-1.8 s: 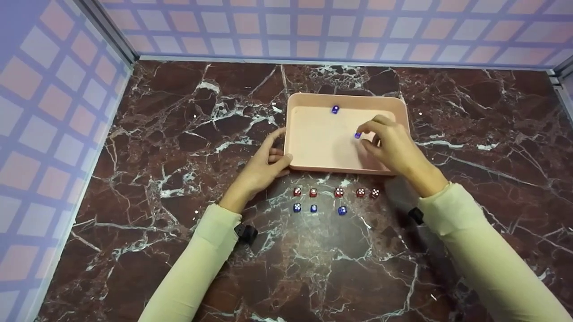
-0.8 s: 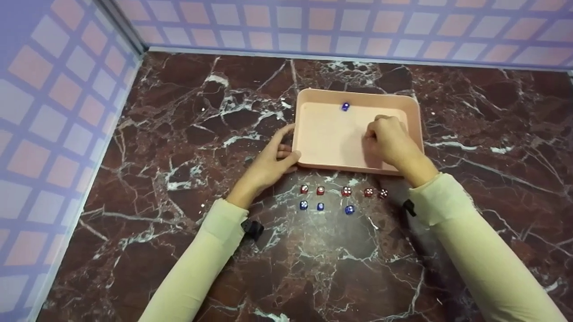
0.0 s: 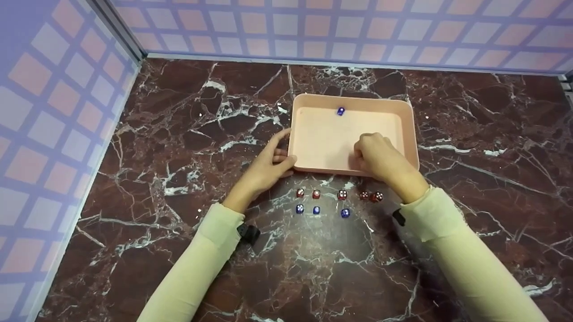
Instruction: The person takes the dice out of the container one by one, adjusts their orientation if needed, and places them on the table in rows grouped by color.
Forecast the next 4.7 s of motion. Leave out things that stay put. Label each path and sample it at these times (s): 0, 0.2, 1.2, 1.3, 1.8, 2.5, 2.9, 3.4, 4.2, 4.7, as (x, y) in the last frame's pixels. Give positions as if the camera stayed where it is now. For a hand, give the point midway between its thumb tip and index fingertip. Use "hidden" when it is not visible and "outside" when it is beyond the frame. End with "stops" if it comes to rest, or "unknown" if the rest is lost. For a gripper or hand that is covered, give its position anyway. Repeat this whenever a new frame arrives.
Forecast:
blue die with white pips: hidden hidden (369, 199) (368, 201) hidden hidden (365, 210) stops
right hand: (361, 157) (360, 156) (361, 198) (360, 201) (357, 206) (356, 192) (360, 168) (354, 136) (339, 116) (335, 113)

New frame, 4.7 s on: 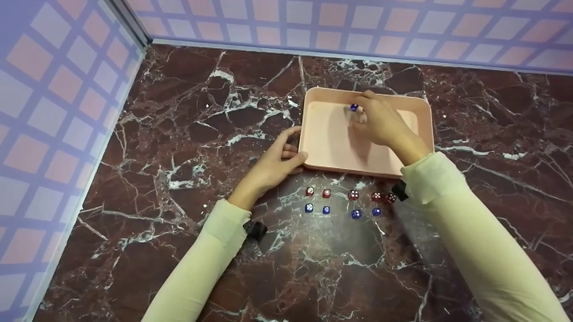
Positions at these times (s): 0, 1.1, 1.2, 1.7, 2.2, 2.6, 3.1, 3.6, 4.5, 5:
blue die with white pips: (354, 107) hidden hidden hidden hidden hidden hidden hidden hidden (396, 208)
right hand: (349, 109) (370, 135) (376, 139) (385, 159) (388, 160) (386, 161) (393, 165) (397, 164) (391, 161) (390, 205)

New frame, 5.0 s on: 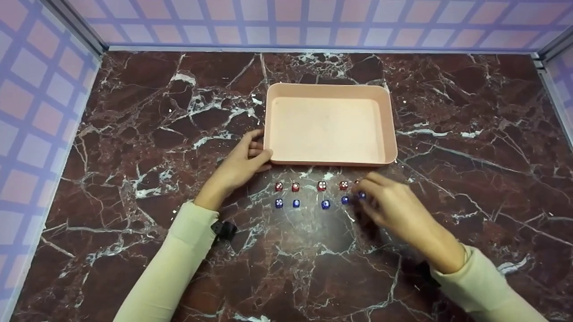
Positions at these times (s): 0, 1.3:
left hand: (265, 138) (273, 126)
right hand: (356, 192) (360, 155)

